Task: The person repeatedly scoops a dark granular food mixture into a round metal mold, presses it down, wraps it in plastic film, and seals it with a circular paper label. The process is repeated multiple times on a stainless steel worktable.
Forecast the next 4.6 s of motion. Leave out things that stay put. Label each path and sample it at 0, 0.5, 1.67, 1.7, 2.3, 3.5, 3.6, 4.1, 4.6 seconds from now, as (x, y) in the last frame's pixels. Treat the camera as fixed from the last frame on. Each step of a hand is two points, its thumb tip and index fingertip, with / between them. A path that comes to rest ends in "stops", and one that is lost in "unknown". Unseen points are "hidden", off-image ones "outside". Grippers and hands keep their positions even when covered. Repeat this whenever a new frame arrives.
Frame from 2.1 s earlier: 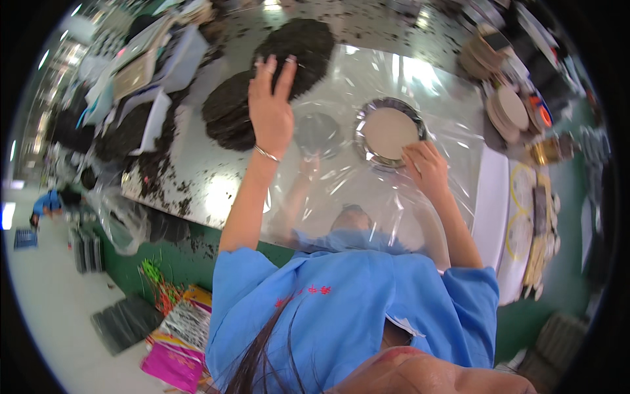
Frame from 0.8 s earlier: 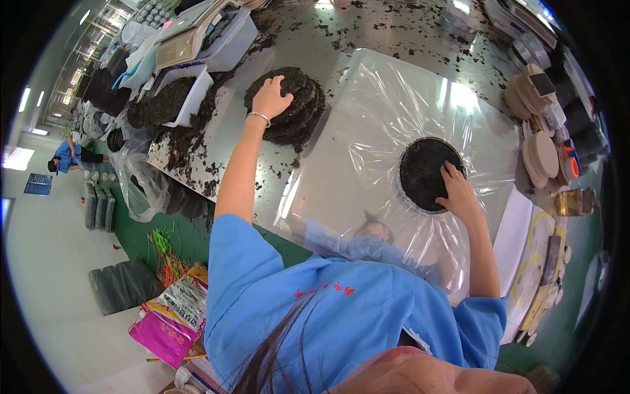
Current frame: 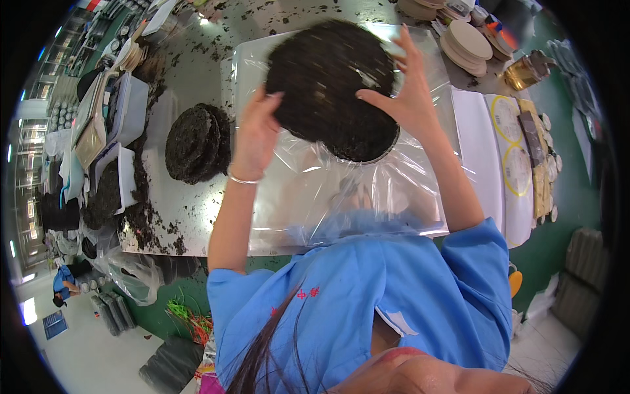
round dark seaweed cake: (330, 81) (350, 118) (358, 121) (357, 121) (356, 120) (355, 131) stops
clear plastic film sheet: (354, 143) (354, 143) (354, 143) (354, 143) (343, 116) (360, 126) (365, 126) stops
left hand: (274, 95)/(279, 77) (346, 158)/(354, 138) (363, 157)/(382, 117) (364, 156)/(383, 116) (350, 201)/(340, 168) (357, 113)/(358, 106) (353, 120)/(359, 116) (358, 120)/(359, 105) (356, 123)/(355, 115)
right hand: (362, 88)/(399, 32) (398, 129)/(386, 106) (476, 160)/(477, 137) (458, 172)/(458, 151) (352, 140)/(361, 148) (364, 129)/(374, 119) (365, 131)/(374, 116) (357, 126)/(359, 114) (503, 180)/(509, 167)

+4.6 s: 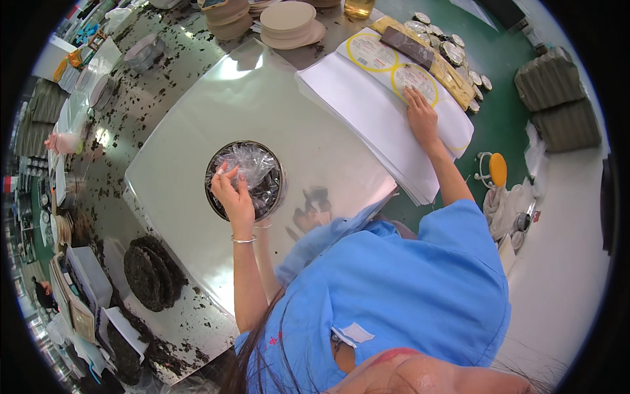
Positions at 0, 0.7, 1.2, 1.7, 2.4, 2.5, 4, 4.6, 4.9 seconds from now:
round metal ring mold: (246, 182) (246, 182) (246, 182) (246, 182) (246, 183) (246, 185) (229, 186) stops
round cardboard disc: hidden hidden hidden hidden (271, 26) (271, 26) (271, 26) (286, 19) (286, 17)
round yellow-rimmed label: (414, 85) (484, 58) (231, 185) (236, 184) (239, 185) (244, 182) hidden hidden hidden
left hand: (241, 175)/(236, 168) (239, 176)/(235, 171) (239, 176)/(226, 172) (213, 188)/(205, 180) (212, 186)/(212, 178) (210, 192)/(212, 183) (314, 260)/(308, 229) (197, 231)/(172, 226) (164, 271)/(149, 273)
right hand: (409, 105)/(405, 91) (495, 78)/(502, 74) (264, 191)/(245, 183) (234, 191)/(214, 171) (251, 161)/(250, 127) (254, 151)/(253, 126) (284, 177)/(257, 180) (292, 24)/(289, 10) (298, 24)/(305, 24)

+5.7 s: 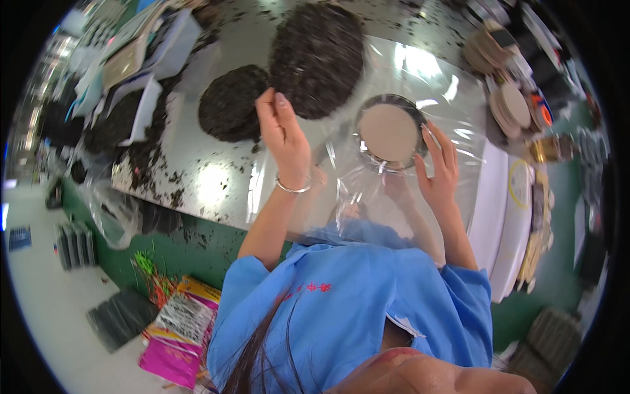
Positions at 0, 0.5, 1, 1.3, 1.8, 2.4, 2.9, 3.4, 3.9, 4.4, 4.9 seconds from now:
round dark seaweed cake: (317, 61) (393, 129) (395, 134) (396, 136) (400, 136) hidden hidden hidden hidden hidden hidden
round dark seaweed cake: (233, 102) (233, 102) (233, 102) (232, 101) (356, 66) (394, 135) (397, 132) (400, 134) (424, 141) (403, 139) (402, 145)
clear plastic film sheet: (384, 143) (384, 143) (384, 143) (384, 143) (384, 143) (384, 143) (384, 143) (384, 143) (389, 143) (392, 125) (413, 122)
left hand: (284, 98)/(289, 89) (382, 150)/(387, 120) (350, 124)/(353, 100) (234, 103)/(233, 87) (310, 76)/(314, 57) (364, 130)/(362, 118) (398, 164)/(419, 119) (389, 169)/(416, 129) (414, 144)/(426, 122) (377, 149)/(352, 107) (409, 154)/(411, 126)
right hand: (420, 157)/(423, 133) (412, 154)/(411, 133) (413, 159)/(410, 128) (411, 159)/(409, 129) (405, 102)/(431, 65) (407, 130)/(418, 104) (419, 143)/(431, 117) (407, 182)/(411, 163) (384, 195)/(411, 166) (386, 153)/(391, 162) (433, 147)/(441, 134)

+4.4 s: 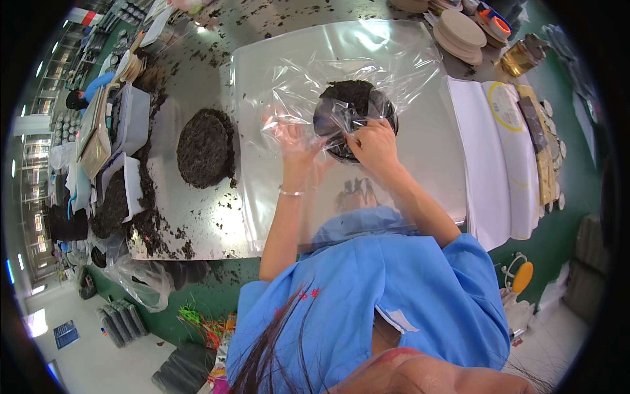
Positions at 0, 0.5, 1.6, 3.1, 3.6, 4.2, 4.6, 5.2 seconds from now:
round dark seaweed cake: (354, 118) (357, 123) (358, 124) (358, 117) (358, 118) (346, 119) (344, 122) (343, 128)
clear plastic film sheet: (346, 106) (365, 94) (357, 127) (363, 121) (363, 120) (348, 123) (347, 125) (345, 128)
round yellow-rimmed label: (505, 106) (505, 106) (505, 106) (504, 103) (454, 86) (352, 112) (344, 120) (343, 125)
white label backing sheet: (518, 158) (518, 158) (518, 158) (518, 158) (502, 173) hidden hidden hidden
left hand: (333, 140)/(294, 112) (373, 127)/(363, 100) (354, 122)/(352, 100) (357, 123)/(362, 115) (357, 124)/(361, 115) (362, 127)/(346, 109) (331, 122)/(327, 109) (327, 113)/(321, 107)
right hand: (348, 138)/(358, 144) (387, 112)/(391, 95) (355, 123)/(359, 116) (498, 114)/(501, 112) (462, 110)/(463, 105) (377, 137)/(357, 122) (344, 130)/(337, 101) (365, 117)/(375, 86)

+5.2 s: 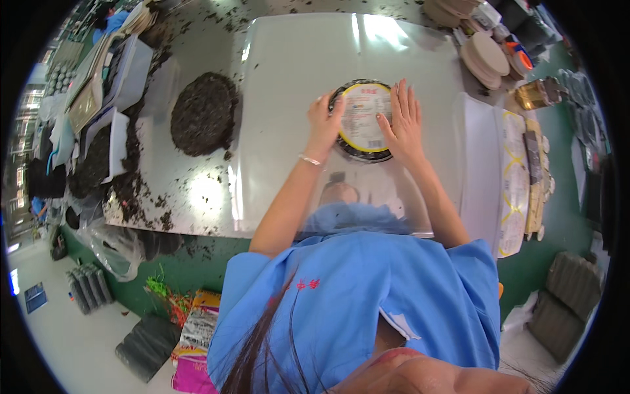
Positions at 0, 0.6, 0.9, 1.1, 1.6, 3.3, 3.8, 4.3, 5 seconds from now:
round dark seaweed cake: (366, 120) (412, 119) (574, 151) hidden hidden hidden hidden hidden hidden
round dark seaweed cake: (204, 114) (204, 114) (204, 114) (204, 114) (204, 114) (274, 62) (361, 107) (368, 107) hidden
round dark seaweed cake: hidden hidden hidden hidden hidden (201, 113) (201, 113) (201, 113) (343, 82)
round metal ring mold: (366, 121) (368, 122) (374, 124) (369, 124) (396, 190) (362, 109) (366, 115) stops
clear plastic film sheet: (366, 120) (412, 119) (574, 151) hidden hidden hidden hidden hidden hidden
clear plastic film sheet: hidden hidden (374, 139) (367, 140) (381, 148) (356, 120) stops
round yellow-rimmed label: (367, 117) (416, 117) (577, 152) hidden hidden hidden hidden hidden hidden
left hand: (342, 101)/(337, 94) (327, 102)/(326, 98) (360, 137)/(343, 111) (371, 173)/(370, 155) (388, 231)/(400, 206) (256, 101)/(262, 89) (358, 136)/(361, 103) (260, 111)/(247, 88) (309, 89)/(317, 74)
right hand: (381, 114)/(399, 86) (449, 113)/(452, 96) (463, 181)/(470, 142) (412, 213)/(411, 170) (441, 112)/(433, 94) (381, 129)/(379, 122) (381, 127)/(375, 97) (388, 131)/(378, 97) (360, 79)/(395, 28)

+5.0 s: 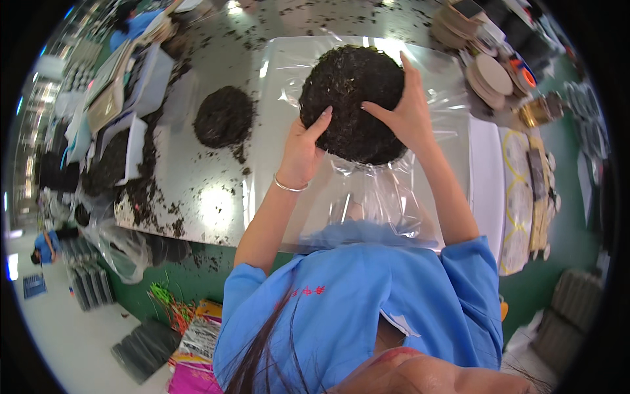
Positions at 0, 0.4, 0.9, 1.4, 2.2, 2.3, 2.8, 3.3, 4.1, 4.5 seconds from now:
round dark seaweed cake: (354, 104) (375, 121) (373, 128) (371, 130) (377, 133) (377, 134) (374, 139) (374, 144) (364, 138) (364, 137)
clear plastic film sheet: (360, 143) (360, 143) (360, 143) (373, 139) (375, 121) (376, 120) (381, 110) (382, 137) (370, 138) (371, 137)
left hand: (323, 110)/(332, 97) (363, 149)/(377, 130) (382, 162)/(398, 123) (377, 163)/(394, 125) (346, 161)/(321, 130) (367, 133)/(336, 106) (381, 148)/(388, 113) (382, 117)/(384, 116) (361, 133)/(376, 122) (361, 133)/(375, 124)
right hand: (370, 102)/(403, 53) (414, 136)/(419, 103) (407, 156)/(400, 145) (406, 232)/(387, 222) (373, 151)/(379, 160) (374, 154)/(380, 162) (407, 124)/(409, 107) (374, 145)/(392, 128) (415, 176)/(427, 150) (501, 248)/(514, 241)

